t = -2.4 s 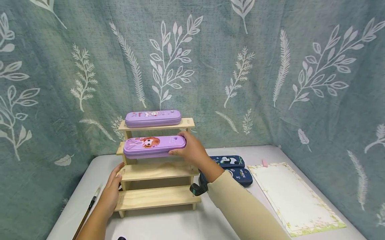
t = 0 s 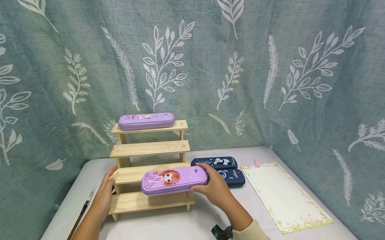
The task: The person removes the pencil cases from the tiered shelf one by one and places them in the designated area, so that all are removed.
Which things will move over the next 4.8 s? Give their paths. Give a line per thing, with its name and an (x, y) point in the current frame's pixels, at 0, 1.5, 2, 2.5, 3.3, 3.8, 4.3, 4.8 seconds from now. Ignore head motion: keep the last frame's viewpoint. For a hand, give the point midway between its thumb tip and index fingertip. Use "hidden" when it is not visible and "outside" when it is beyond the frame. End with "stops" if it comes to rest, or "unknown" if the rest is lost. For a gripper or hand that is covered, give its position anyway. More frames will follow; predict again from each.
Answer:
purple pencil case with red-haired girl picture: (175, 179) (204, 187) (215, 189) (223, 191) (224, 195) (224, 195) (223, 194) (223, 192)
right hand: (198, 173) (225, 179) (235, 183) (242, 186) (243, 190) (242, 189) unknown

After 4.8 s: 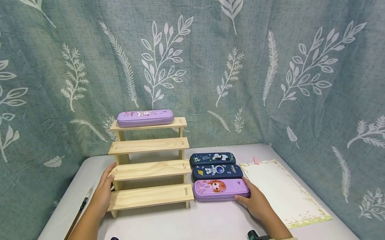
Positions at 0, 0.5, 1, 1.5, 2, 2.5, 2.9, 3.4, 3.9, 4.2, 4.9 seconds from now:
purple pencil case with red-haired girl picture: (221, 189) (221, 188) (221, 188) (219, 188) (209, 185) stops
right hand: (241, 183) (242, 183) (242, 183) (240, 180) (222, 176) (213, 166) (203, 158) (191, 142) (177, 130) (172, 125) (164, 118)

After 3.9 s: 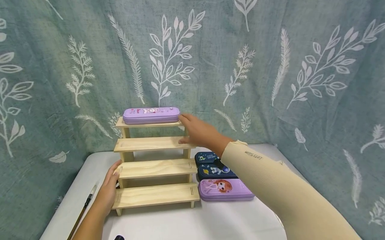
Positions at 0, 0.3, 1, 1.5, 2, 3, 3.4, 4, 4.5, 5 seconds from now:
lavender pencil case with white bunny picture: (152, 115) (152, 115) (152, 115) (150, 115) (151, 116) (156, 120) (158, 132) (168, 147) (179, 162) (189, 176)
right hand: (184, 129) (179, 123) (171, 116) (168, 115) (170, 119) (176, 125) (179, 134) (190, 148) (200, 162) (209, 175)

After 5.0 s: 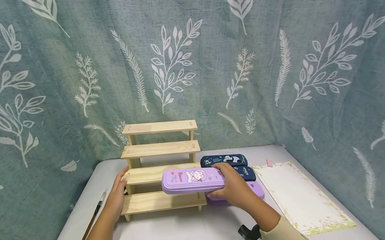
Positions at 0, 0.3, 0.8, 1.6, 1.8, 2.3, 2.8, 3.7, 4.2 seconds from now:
lavender pencil case with white bunny picture: (194, 180) (203, 183) (217, 187) (231, 195) (231, 196) (236, 202) (239, 208) (241, 213) (242, 215)
right hand: (214, 178) (222, 182) (234, 187) (247, 195) (248, 196) (252, 200) (255, 206) (256, 210) (259, 210)

